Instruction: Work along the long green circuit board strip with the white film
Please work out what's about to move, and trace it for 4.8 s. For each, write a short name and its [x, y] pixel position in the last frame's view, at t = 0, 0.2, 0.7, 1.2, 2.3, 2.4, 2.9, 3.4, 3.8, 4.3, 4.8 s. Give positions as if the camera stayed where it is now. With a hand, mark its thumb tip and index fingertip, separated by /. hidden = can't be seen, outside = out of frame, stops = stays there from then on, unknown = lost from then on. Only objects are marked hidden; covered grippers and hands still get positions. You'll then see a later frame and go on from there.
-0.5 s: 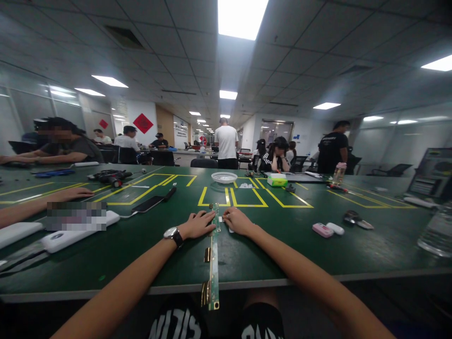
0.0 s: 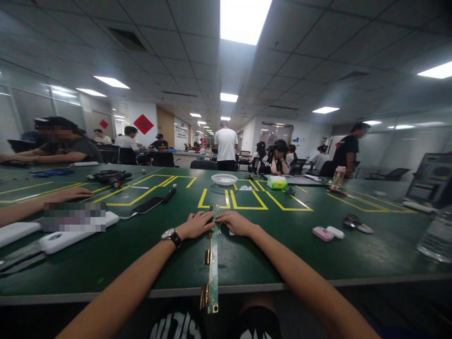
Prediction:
long green circuit board strip: [214, 252] [222, 230] [253, 210] [254, 211] [208, 255] [208, 254] [209, 254] [209, 254] [209, 254] [209, 253] [221, 235]
white flat film strip: [231, 233] [241, 223] [268, 219] [267, 218] [264, 218] [255, 223] [225, 232] [224, 233] [227, 234] [227, 235] [242, 226]
right hand: [227, 222]/[214, 223] [240, 215]/[231, 214] [267, 215]/[268, 211] [270, 212]/[268, 213] [267, 213]/[266, 213] [253, 215]/[251, 216] [223, 225]/[219, 226] [222, 225]/[217, 226] [221, 225]/[215, 226] [221, 225]/[212, 227] unknown

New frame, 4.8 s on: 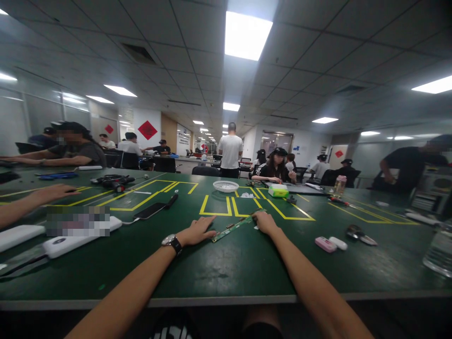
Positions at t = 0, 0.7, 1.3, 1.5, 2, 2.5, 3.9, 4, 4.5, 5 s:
long green circuit board strip: [223, 243] [235, 223] [202, 266] [203, 265] [207, 264] stops
white flat film strip: [244, 235] [258, 227] [268, 224] [265, 230] [228, 242] [226, 242] [229, 241] stops

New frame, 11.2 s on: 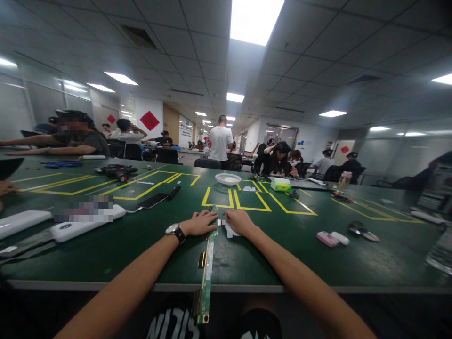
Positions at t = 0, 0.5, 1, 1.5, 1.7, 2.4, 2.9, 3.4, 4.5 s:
long green circuit board strip: [209, 254] [209, 254] [209, 254] [209, 254] [210, 251] [225, 233] [213, 258] stops
white flat film strip: [230, 231] [230, 232] [229, 233] [229, 234] [231, 232] [245, 224] [230, 236] stops
right hand: [228, 218]/[223, 215] [227, 221]/[222, 222] [227, 223]/[222, 225] [225, 225]/[215, 224] [228, 224]/[218, 224] [245, 217]/[236, 216] [226, 227]/[215, 228] stops

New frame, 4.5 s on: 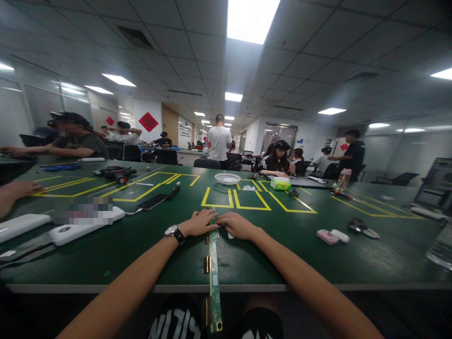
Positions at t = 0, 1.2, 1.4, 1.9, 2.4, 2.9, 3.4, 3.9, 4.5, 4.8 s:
long green circuit board strip: [213, 259] [218, 242] [218, 242] [218, 242] [219, 242] [220, 242] [235, 225] [247, 214] stops
white flat film strip: [230, 235] [237, 228] [237, 228] [237, 228] [237, 228] [238, 227] [252, 221] [263, 218] stops
right hand: [226, 226]/[216, 226] [236, 219]/[226, 219] [236, 219]/[226, 219] [236, 219]/[226, 219] [236, 219]/[227, 219] [237, 219]/[228, 218] [252, 213]/[246, 213] [267, 212]/[263, 212] [264, 215]/[257, 209] [263, 217]/[256, 208]

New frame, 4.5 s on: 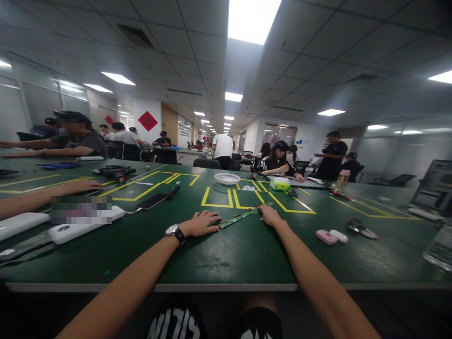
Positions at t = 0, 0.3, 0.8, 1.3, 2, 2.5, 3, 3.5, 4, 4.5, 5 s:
long green circuit board strip: [245, 215] [245, 215] [244, 215] [256, 209] [259, 209] [258, 208] [233, 221] [218, 240] [218, 240] [216, 246] [217, 246]
white flat film strip: [262, 218] [262, 219] [261, 218] [271, 217] [271, 217] [273, 219] [280, 220] [280, 220] [263, 221] [235, 228] [231, 227]
right hand: [264, 215]/[257, 209] [262, 217]/[256, 208] [262, 218]/[256, 208] [275, 213]/[272, 212] [272, 215]/[269, 210] [271, 212]/[266, 207] [247, 218]/[236, 215] [245, 211]/[238, 208] [261, 214]/[260, 215] [232, 222]/[223, 216] [229, 222]/[224, 221]

